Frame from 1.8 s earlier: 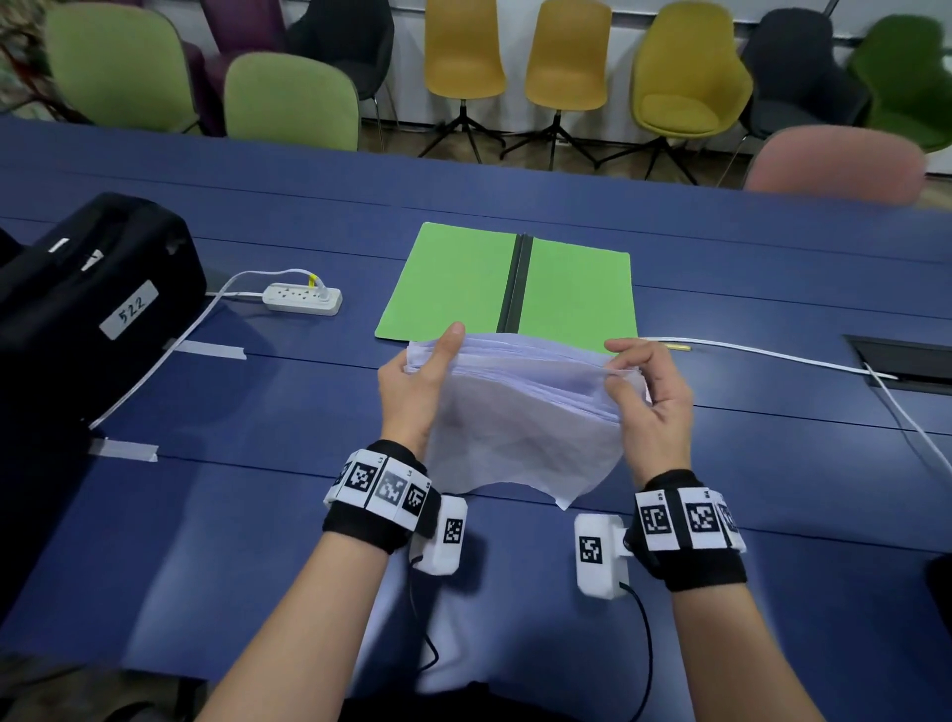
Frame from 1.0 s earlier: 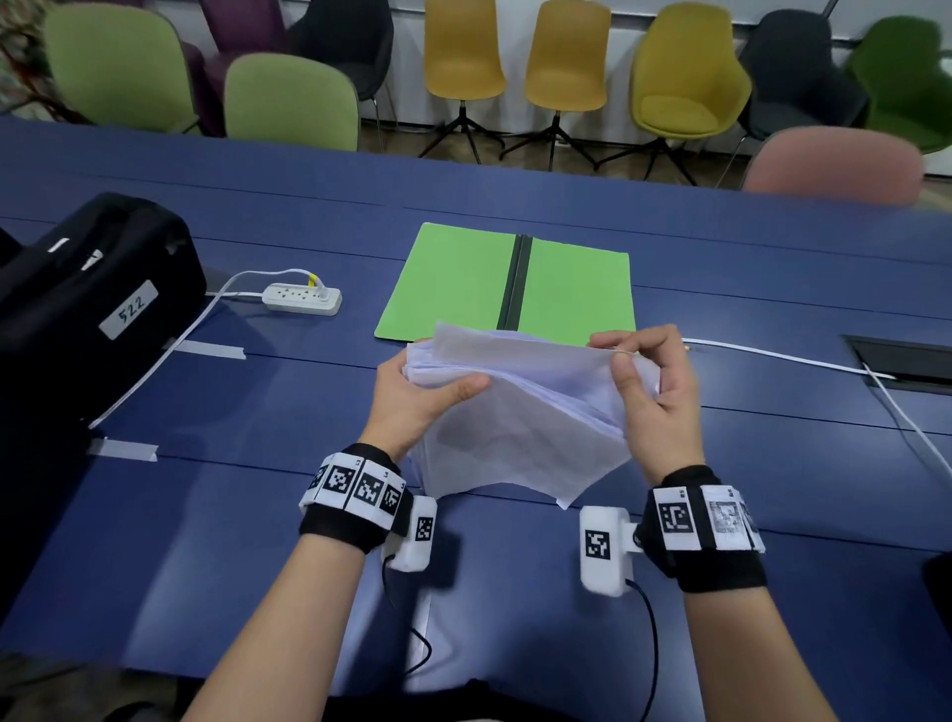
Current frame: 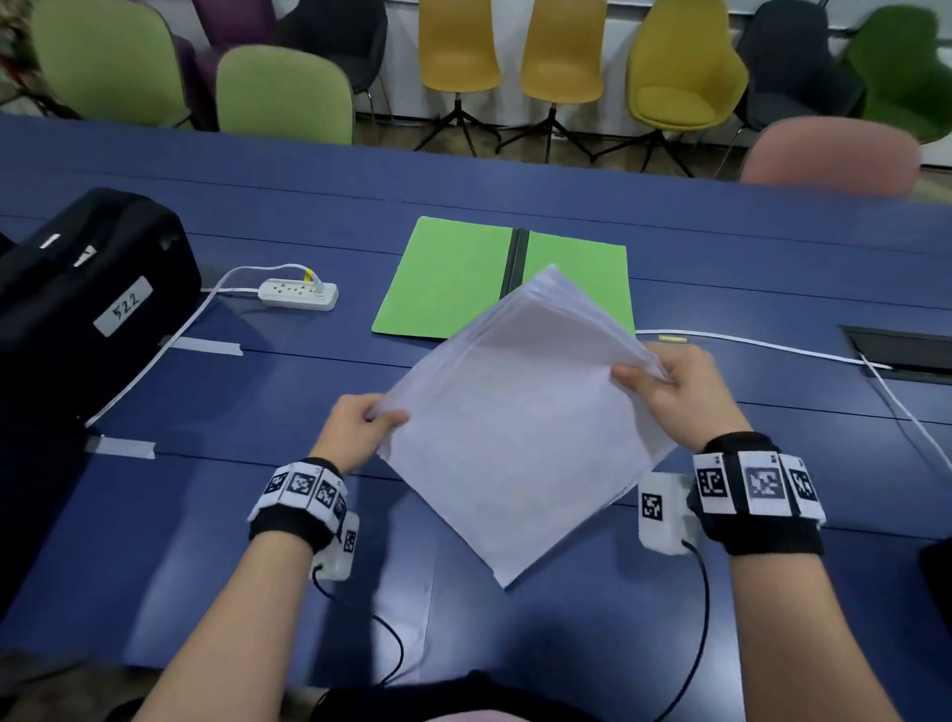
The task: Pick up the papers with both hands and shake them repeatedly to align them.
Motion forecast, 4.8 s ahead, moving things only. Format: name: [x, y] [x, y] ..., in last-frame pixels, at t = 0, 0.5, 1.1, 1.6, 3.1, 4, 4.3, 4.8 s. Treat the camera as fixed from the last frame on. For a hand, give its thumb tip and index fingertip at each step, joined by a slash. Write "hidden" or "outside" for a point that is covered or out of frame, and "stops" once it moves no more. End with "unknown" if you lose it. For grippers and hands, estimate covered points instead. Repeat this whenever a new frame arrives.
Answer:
stack of white papers: [521, 421] [512, 396] [506, 416] [510, 423] [505, 423] [494, 396] [484, 424] [494, 427]
left hand: [414, 411]/[403, 425] [430, 387]/[418, 378] [418, 353]/[391, 363] [440, 370]/[403, 382] [417, 366]/[393, 355] [420, 347]/[411, 360] [412, 368]/[397, 382] [495, 387]/[479, 368]
right hand: [616, 368]/[632, 392] [579, 427]/[586, 413] [601, 383]/[596, 408] [600, 392]/[601, 407] [606, 404]/[601, 412] [570, 407]/[575, 398] [554, 420]/[560, 408] [508, 398]/[513, 403]

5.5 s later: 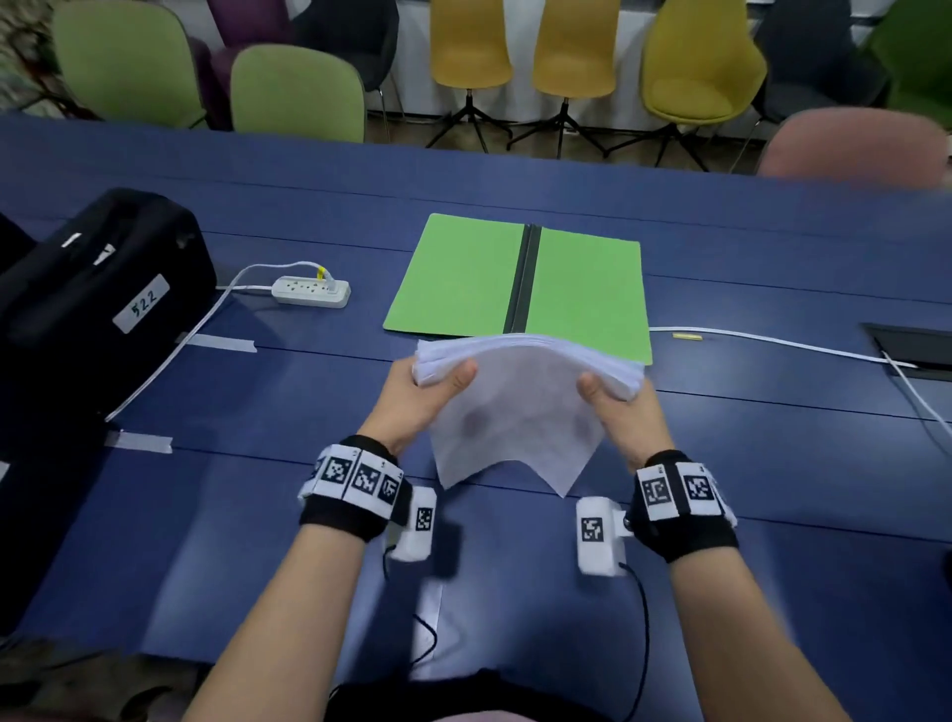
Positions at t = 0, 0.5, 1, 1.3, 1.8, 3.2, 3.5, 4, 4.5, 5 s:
stack of white papers: [522, 405] [521, 404] [519, 379] [515, 405] [503, 397] [510, 408] [513, 408] [518, 384] [509, 422] [529, 389]
left hand: [474, 365]/[474, 359] [444, 335]/[449, 376] [470, 336]/[452, 291] [468, 361]/[467, 354] [509, 362]/[467, 380] [435, 372]/[423, 368] [441, 387]/[425, 371] [440, 381]/[436, 371] [447, 380]/[442, 372] [438, 336]/[419, 351]
right hand: [576, 373]/[573, 384] [611, 342]/[618, 385] [578, 338]/[570, 351] [564, 368]/[564, 357] [548, 366]/[574, 394] [589, 391]/[595, 375] [587, 421]/[619, 365] [591, 389]/[599, 378] [582, 414]/[607, 416] [598, 380]/[595, 384]

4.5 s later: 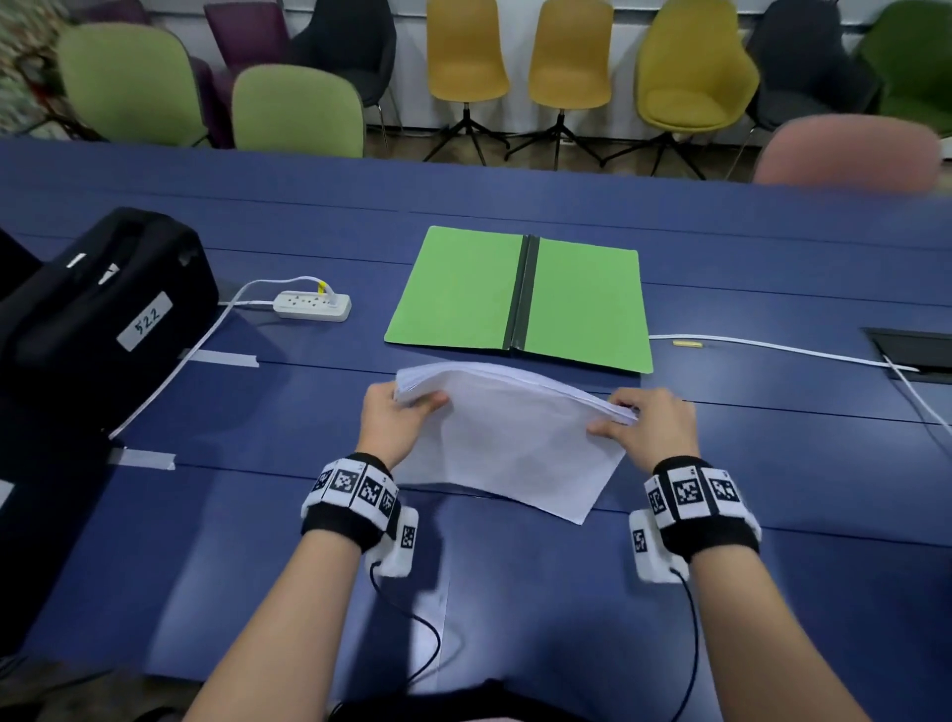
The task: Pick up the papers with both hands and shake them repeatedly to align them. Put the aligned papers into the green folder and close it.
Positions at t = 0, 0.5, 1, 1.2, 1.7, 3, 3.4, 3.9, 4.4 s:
stack of white papers: [510, 435] [530, 402] [527, 414] [526, 414] [528, 424] [550, 412] [514, 444] [449, 452] [403, 439]
left hand: [448, 393]/[443, 386] [438, 351]/[420, 366] [489, 392]/[483, 378] [468, 337]/[457, 362] [460, 340]/[436, 379] [481, 433]/[484, 432] [465, 462]/[468, 463] [394, 486]/[391, 478] [334, 464]/[335, 460]
right hand: [584, 425]/[609, 427] [599, 391]/[596, 396] [563, 420]/[572, 395] [614, 377]/[604, 391] [607, 360]/[577, 369] [602, 362]/[606, 362] [550, 459]/[552, 454] [618, 376]/[629, 386] [624, 350]/[640, 357]

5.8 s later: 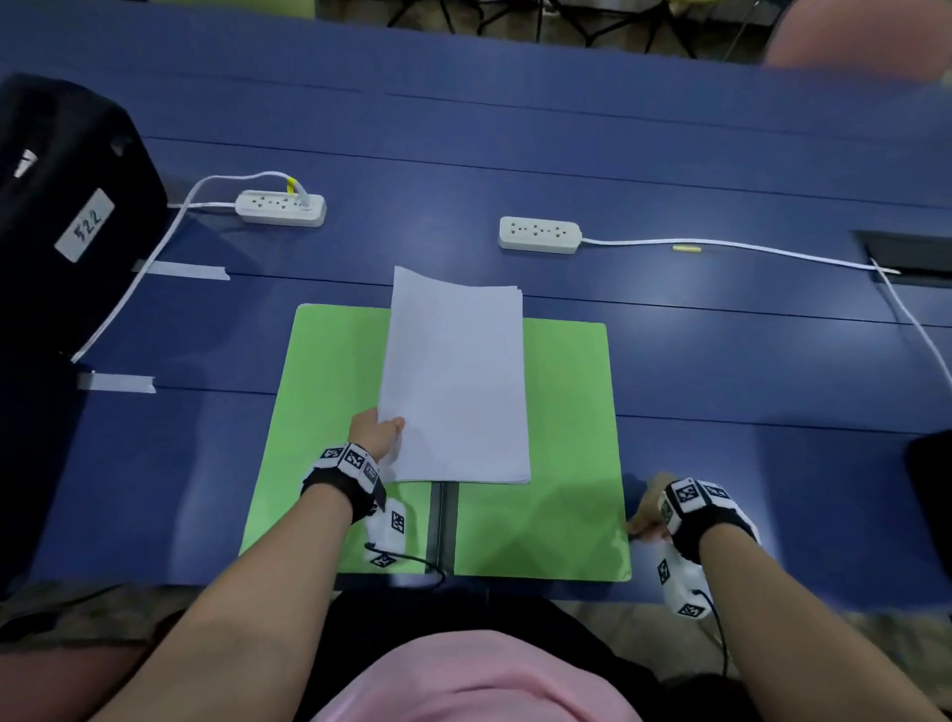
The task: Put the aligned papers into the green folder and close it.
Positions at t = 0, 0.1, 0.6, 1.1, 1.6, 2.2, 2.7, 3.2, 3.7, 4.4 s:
stack of white papers: [455, 380] [463, 368] [480, 355] [529, 390] [530, 426] [530, 413] [523, 429] [523, 429] hidden hidden
green folder with black spine: [446, 442] [449, 436] [449, 436] [449, 434] [453, 430] [450, 415] [455, 417] [496, 426] [539, 433] [463, 412]
left hand: [401, 422]/[380, 418] [405, 413]/[385, 408] [415, 398]/[406, 390] [335, 423]/[295, 422] [316, 419]/[266, 419] [337, 362]/[345, 348] [358, 373]/[377, 341] [377, 391]/[398, 375] [464, 425]/[433, 414] [401, 419]/[382, 409]
right hand: [629, 532]/[646, 535] [613, 479]/[638, 488] [540, 379]/[518, 380] [572, 413]/[579, 411] [580, 446]/[588, 443] [583, 434]/[586, 432] [525, 363]/[542, 352] [466, 332]/[485, 352] [623, 425]/[629, 411] [541, 426]/[532, 418]

